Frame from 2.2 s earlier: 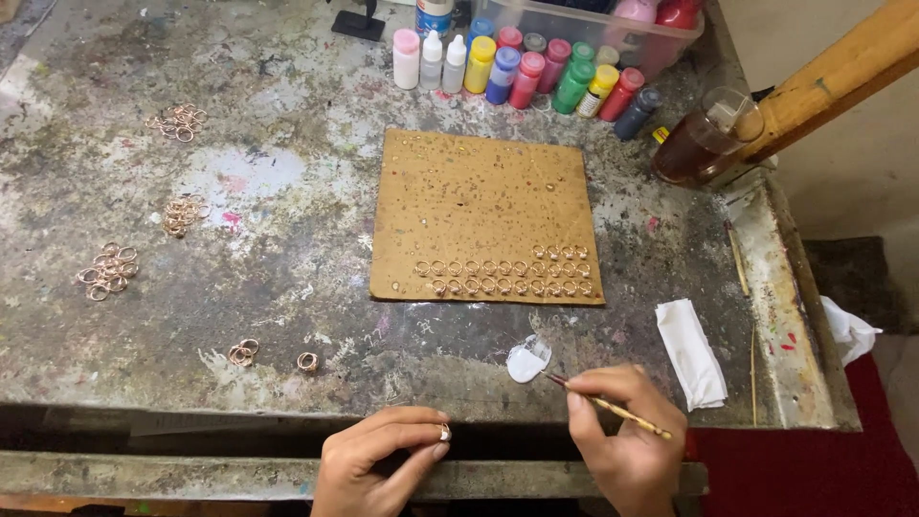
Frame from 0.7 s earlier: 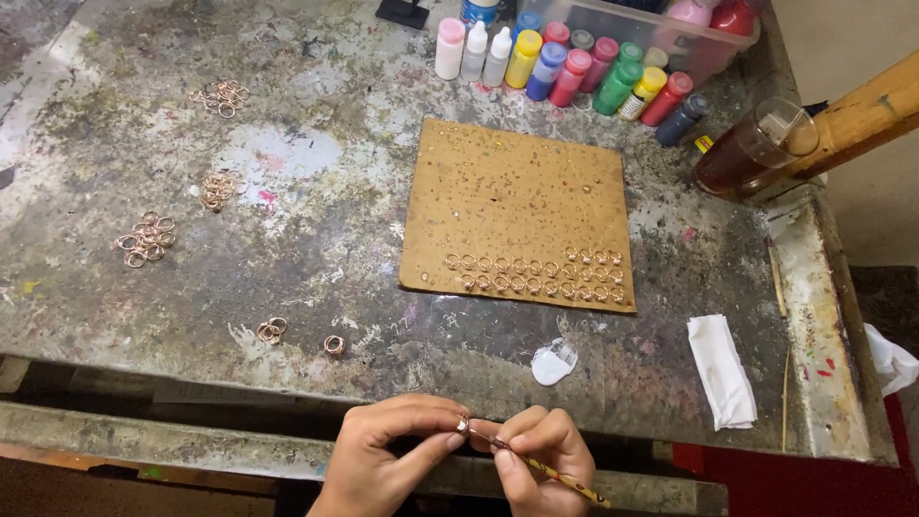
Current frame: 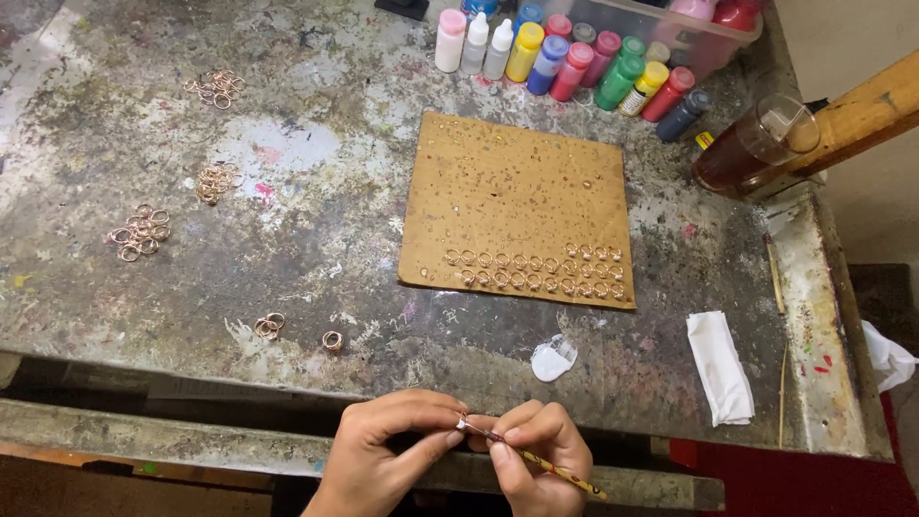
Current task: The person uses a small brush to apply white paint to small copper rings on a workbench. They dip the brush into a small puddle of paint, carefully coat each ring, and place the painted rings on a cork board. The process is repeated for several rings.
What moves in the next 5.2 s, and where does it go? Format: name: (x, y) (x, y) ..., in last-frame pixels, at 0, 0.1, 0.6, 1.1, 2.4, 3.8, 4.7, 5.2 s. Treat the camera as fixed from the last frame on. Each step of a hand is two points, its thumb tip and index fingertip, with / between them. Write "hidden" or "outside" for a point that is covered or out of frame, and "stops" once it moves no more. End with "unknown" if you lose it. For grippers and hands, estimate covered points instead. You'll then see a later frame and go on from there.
thin yellow paintbrush: (534, 458) (534, 458) (531, 466) (534, 464) (534, 464) (534, 465) (600, 488) (607, 485)
small copper ring: (462, 421) (462, 420) (459, 423) (460, 421) (460, 422) (460, 422) (563, 266) (565, 246)
left hand: (458, 432)/(462, 426) (459, 431)/(461, 426) (461, 434)/(461, 429) (459, 434)/(462, 428) (461, 437)/(462, 430) (461, 436)/(462, 430) (556, 271)/(559, 272) (571, 248)/(561, 248)
right hand: (498, 444)/(511, 446) (500, 446)/(513, 447) (493, 448)/(507, 451) (498, 448)/(510, 450) (498, 447)/(511, 449) (496, 449)/(510, 449) (550, 469)/(566, 475) (552, 467)/(571, 474)

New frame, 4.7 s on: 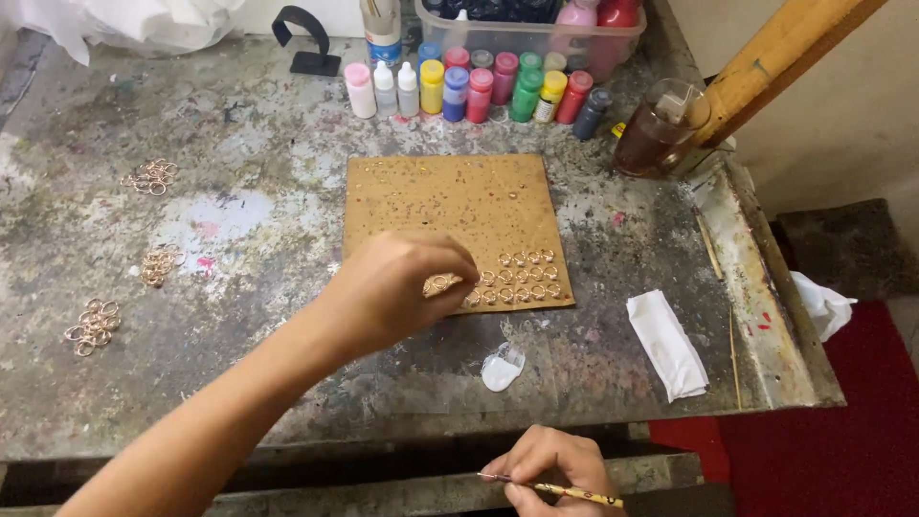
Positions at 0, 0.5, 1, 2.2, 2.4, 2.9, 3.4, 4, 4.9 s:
thin yellow paintbrush: (550, 488) (555, 485) (555, 486) (551, 477) (575, 437) (560, 407) (553, 406) (589, 409) (508, 474)
small copper ring: (475, 284) (489, 261) stops
small copper ring: hidden hidden hidden (284, 394) (377, 447) (414, 445) (421, 445) (438, 437) (439, 436)
left hand: (468, 290)/(472, 291) (494, 263)/(486, 265) (498, 265)/(493, 264) (291, 418)/(281, 422) (381, 460)/(372, 456) (419, 452)/(412, 454) (425, 457)/(416, 460) (440, 453)/(435, 453) (438, 452)/(437, 450)
right hand: (503, 480)/(515, 482) (503, 477)/(519, 481) (503, 476)/(518, 480) (528, 469)/(518, 463) (551, 427)/(557, 425) (536, 399)/(536, 401) (532, 400)/(532, 404) (578, 410)/(579, 405) (475, 463)/(487, 465)

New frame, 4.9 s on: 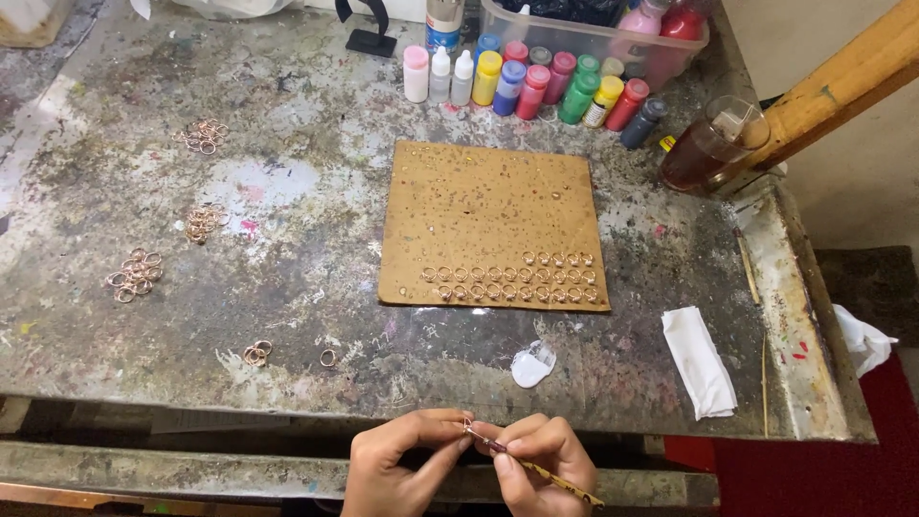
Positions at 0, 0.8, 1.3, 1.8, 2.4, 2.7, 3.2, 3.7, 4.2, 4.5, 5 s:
thin yellow paintbrush: (534, 468) (533, 468) (534, 470) (534, 474) (535, 469) (534, 469) (535, 469) (614, 450) (596, 407) (592, 406) (586, 408)
right hand: (502, 453)/(514, 456) (497, 451)/(509, 455) (498, 456)/(511, 458) (499, 456)/(511, 460) (499, 452)/(511, 457) (500, 455)/(512, 457) (500, 454)/(513, 455) (572, 429)/(574, 425) (570, 395)/(568, 395) (562, 395)/(560, 396) (558, 396)/(556, 396)

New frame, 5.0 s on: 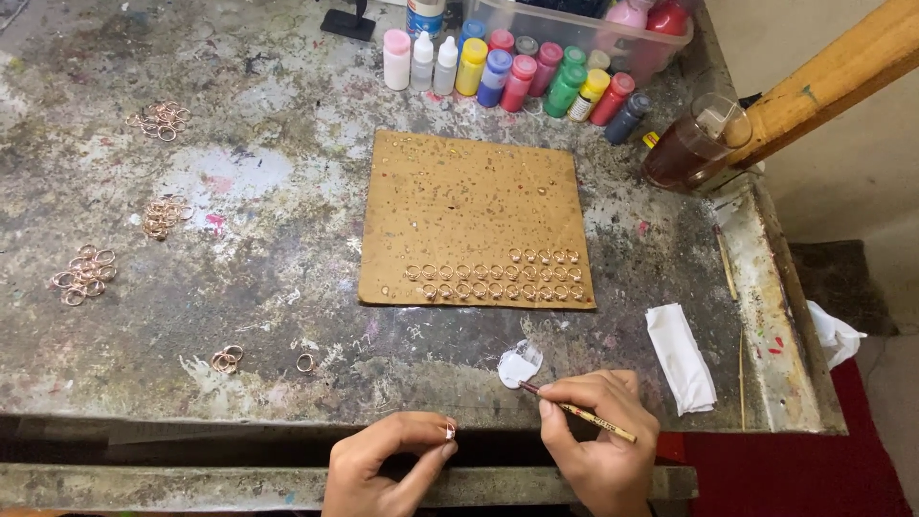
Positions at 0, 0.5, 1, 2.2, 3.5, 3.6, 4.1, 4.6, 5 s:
thin yellow paintbrush: (574, 409) (603, 416) (526, 478) stops
right hand: (546, 397)/(543, 398) (580, 405)/(579, 405) (484, 459)/(499, 460) stops

